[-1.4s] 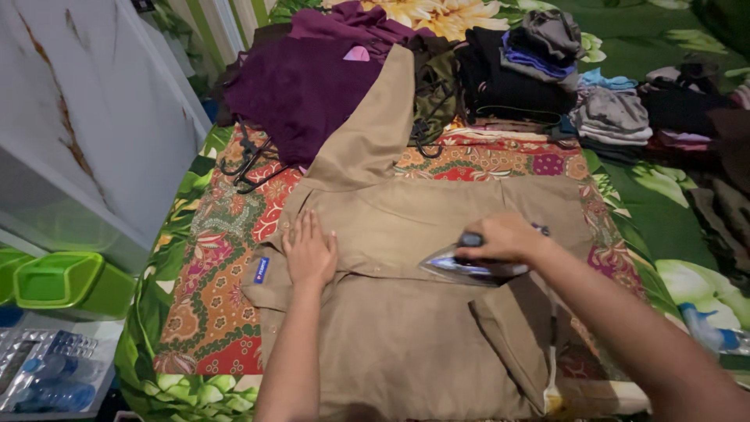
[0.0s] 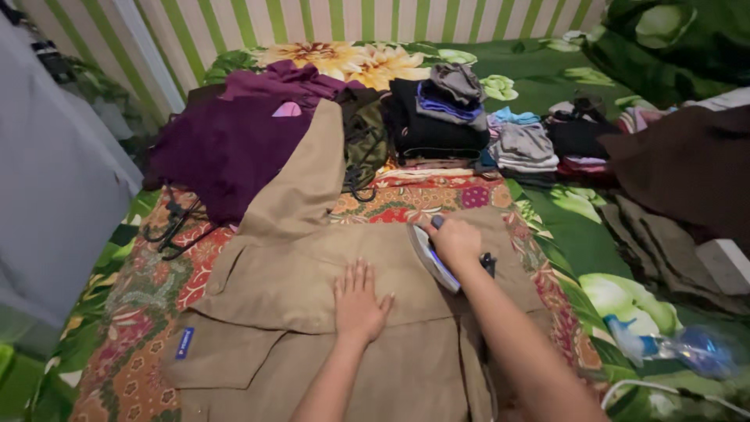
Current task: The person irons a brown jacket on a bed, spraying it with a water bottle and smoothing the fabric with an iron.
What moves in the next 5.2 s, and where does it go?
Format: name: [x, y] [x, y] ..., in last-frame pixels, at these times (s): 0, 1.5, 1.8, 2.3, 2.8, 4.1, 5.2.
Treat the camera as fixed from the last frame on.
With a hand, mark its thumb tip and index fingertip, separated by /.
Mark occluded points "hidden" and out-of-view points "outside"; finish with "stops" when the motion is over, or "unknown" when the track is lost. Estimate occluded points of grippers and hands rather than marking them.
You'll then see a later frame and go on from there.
clothes iron: [443, 256] [474, 248] [499, 268] [502, 244] [503, 241] [440, 310] [420, 314]
left hand: [392, 295]/[367, 264] [391, 291]/[371, 258] [390, 292]/[370, 262] [391, 289]/[371, 260] [390, 292]/[371, 262] [287, 325]/[276, 295] [284, 325]/[276, 297]
right hand: [421, 225]/[445, 233] [461, 218]/[487, 216] [482, 246]/[509, 250] [489, 215]/[515, 217] [494, 213]/[517, 219] [417, 301]/[436, 291] [393, 303]/[409, 295]

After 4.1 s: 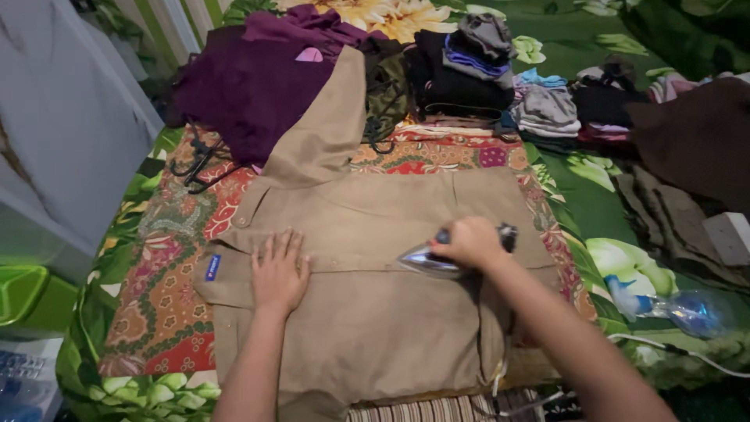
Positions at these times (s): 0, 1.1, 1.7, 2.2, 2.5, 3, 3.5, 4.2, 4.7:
clothes iron: [451, 257] [432, 259] [508, 247] [509, 237] [493, 212] [501, 224] [495, 205] [397, 222] [312, 221]
left hand: [306, 260]/[297, 233] [304, 261]/[297, 235] [306, 258]/[300, 231] [357, 234]/[342, 206] [365, 236]/[346, 206] [366, 236]/[347, 207] [364, 237]/[345, 205] [279, 227]/[273, 217] [226, 247]/[218, 241]
right hand: [430, 247]/[448, 240] [407, 246]/[422, 242] [494, 222]/[515, 228] [497, 210]/[520, 214] [480, 180]/[502, 184] [492, 198]/[517, 197] [480, 186]/[497, 180] [375, 222]/[386, 205] [281, 204]/[306, 196]

